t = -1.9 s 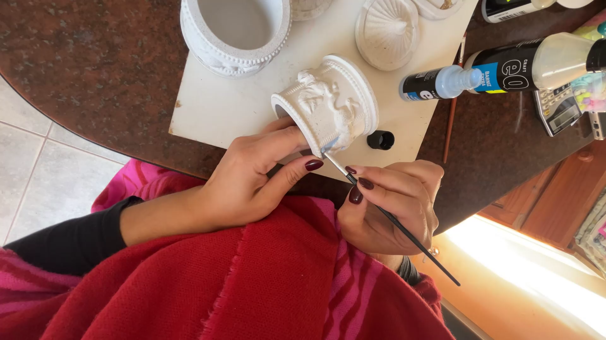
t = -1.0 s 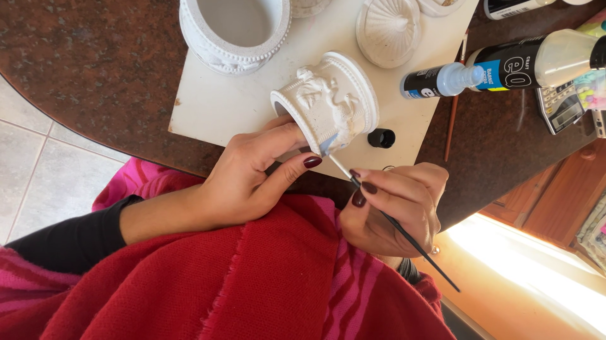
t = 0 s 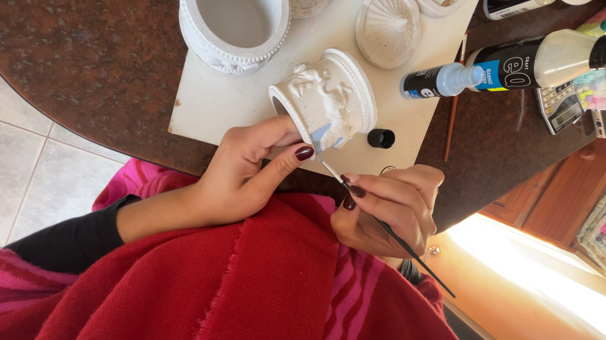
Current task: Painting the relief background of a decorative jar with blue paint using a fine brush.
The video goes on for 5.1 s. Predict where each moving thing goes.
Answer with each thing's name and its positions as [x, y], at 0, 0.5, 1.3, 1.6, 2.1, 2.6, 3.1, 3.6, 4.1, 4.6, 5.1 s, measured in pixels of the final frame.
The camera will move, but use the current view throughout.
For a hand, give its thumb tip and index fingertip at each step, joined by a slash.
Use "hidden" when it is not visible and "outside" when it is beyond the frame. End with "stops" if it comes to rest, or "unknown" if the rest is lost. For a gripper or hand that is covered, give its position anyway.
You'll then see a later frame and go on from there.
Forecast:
white relief jar with blue painted patch: [324, 100] [323, 99] [326, 99] [326, 99] [325, 98] [324, 98] [324, 98] [324, 97] [324, 100] [349, 164] [366, 140]
fine black-handled paintbrush: [385, 227] [381, 227] [376, 227] [381, 226] [380, 225] [376, 226] [367, 229] [384, 221] [420, 226] [411, 172] [424, 168]
left hand: [304, 152]/[327, 130] [292, 143]/[316, 115] [294, 142]/[316, 118] [294, 141]/[317, 115] [293, 139]/[316, 116] [292, 136]/[316, 113] [291, 137]/[316, 114] [293, 147]/[315, 121] [290, 138]/[315, 111] [332, 198]/[355, 165] [356, 185]/[370, 107]
right hand: [355, 190]/[359, 194] [360, 186]/[359, 194] [356, 188]/[356, 194] [360, 181]/[360, 192] [355, 181]/[360, 189] [351, 182]/[354, 190] [342, 191]/[348, 196] [362, 176]/[369, 189] [405, 182]/[409, 193] [318, 214]/[417, 139] [326, 174]/[449, 138]

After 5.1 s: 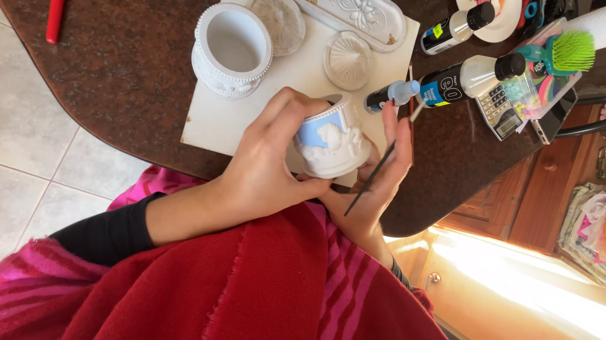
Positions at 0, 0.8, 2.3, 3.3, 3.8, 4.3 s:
white relief jar with blue painted patch: [329, 138] [321, 145] [313, 145] [312, 140] stops
fine black-handled paintbrush: [384, 159] [414, 143] [412, 196] [391, 216] stops
left hand: [325, 179]/[327, 106] [304, 188]/[331, 125] [311, 176]/[316, 110] [306, 172]/[315, 108] stops
right hand: [299, 173]/[402, 130] [382, 133]/[372, 135] [363, 177]/[389, 177] [351, 180]/[367, 177] [351, 174]/[367, 173] [346, 174]/[364, 173]

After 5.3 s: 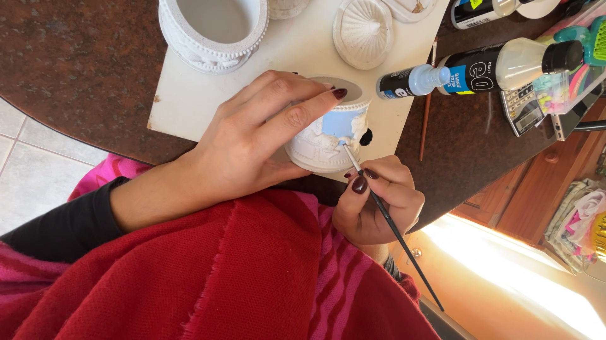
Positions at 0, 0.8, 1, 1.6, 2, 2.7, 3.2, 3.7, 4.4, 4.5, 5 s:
fine black-handled paintbrush: [393, 227] [403, 229] [400, 223] [401, 222] [403, 223] [406, 227] [407, 231] [398, 236] [400, 236] [398, 236] [405, 228]
right hand: [359, 177]/[378, 180] [373, 184]/[389, 183] [364, 180]/[383, 178] [360, 177]/[381, 177] [358, 179]/[379, 178] [360, 178]/[382, 178] [360, 182]/[382, 184] [357, 183]/[380, 186] [360, 188]/[381, 188] [354, 186]/[376, 187] [365, 178]/[384, 182]

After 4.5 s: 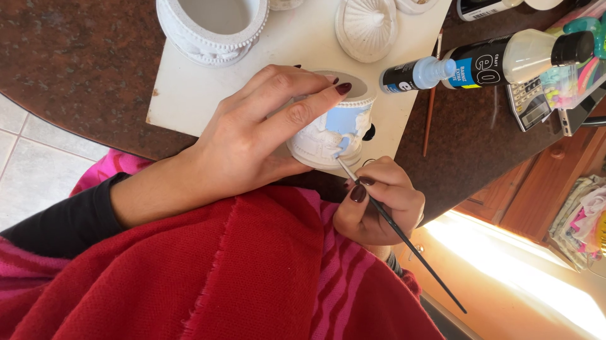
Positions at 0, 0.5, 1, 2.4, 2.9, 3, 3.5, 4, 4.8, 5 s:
white relief jar with blue painted patch: [330, 121] [331, 121] [332, 122] [346, 114] [348, 117] stops
fine black-handled paintbrush: [401, 233] [409, 226] [400, 223] [425, 219] [409, 224] [407, 225] [409, 225] [409, 225] [420, 229] [418, 226]
left hand: [325, 158]/[343, 91] [321, 155]/[343, 90] [325, 156]/[346, 91] [329, 145]/[337, 84] [328, 151]/[340, 86] stops
right hand: [356, 183]/[378, 183] [367, 174]/[386, 178] [362, 174]/[384, 178] [369, 164]/[393, 164] [360, 164]/[377, 170] [356, 163]/[378, 170] [359, 166]/[377, 170] [359, 166]/[378, 170] [366, 171]/[384, 174] [362, 166]/[381, 171]

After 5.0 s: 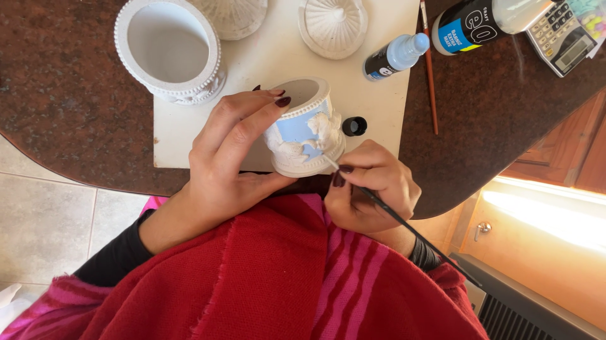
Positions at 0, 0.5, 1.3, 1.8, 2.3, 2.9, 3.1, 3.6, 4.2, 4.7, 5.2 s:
fine black-handled paintbrush: [401, 221] [401, 219] [426, 206] [436, 133] [431, 128] [420, 137] [418, 139] [420, 136] [420, 132] [422, 135] [432, 144]
left hand: [302, 162]/[280, 105] [300, 162]/[279, 103] [299, 167]/[278, 106] [293, 171]/[278, 114] [295, 167]/[275, 109] [291, 169]/[278, 109] [290, 169]/[279, 107] [296, 166]/[280, 107] stops
right hand: [336, 169]/[350, 171] [337, 169]/[351, 170] [355, 164]/[369, 163] [382, 123]/[384, 123] [370, 125]/[372, 124] [358, 148]/[352, 144] [353, 149]/[347, 145] [351, 150]/[345, 145] [345, 151]/[337, 149] [341, 153]/[336, 149] [356, 155]/[349, 148]

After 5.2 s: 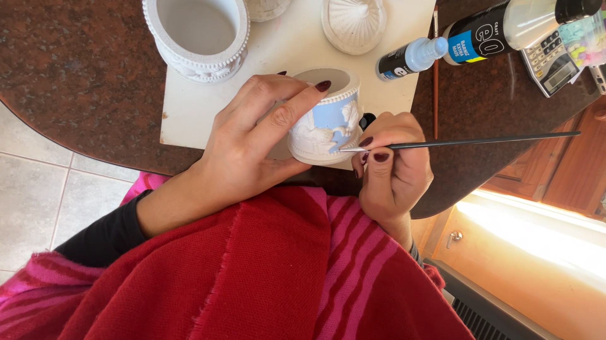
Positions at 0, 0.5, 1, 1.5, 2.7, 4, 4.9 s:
fine black-handled paintbrush: [458, 142] [462, 142] [455, 145] [458, 144] [469, 148] [461, 128] [458, 133]

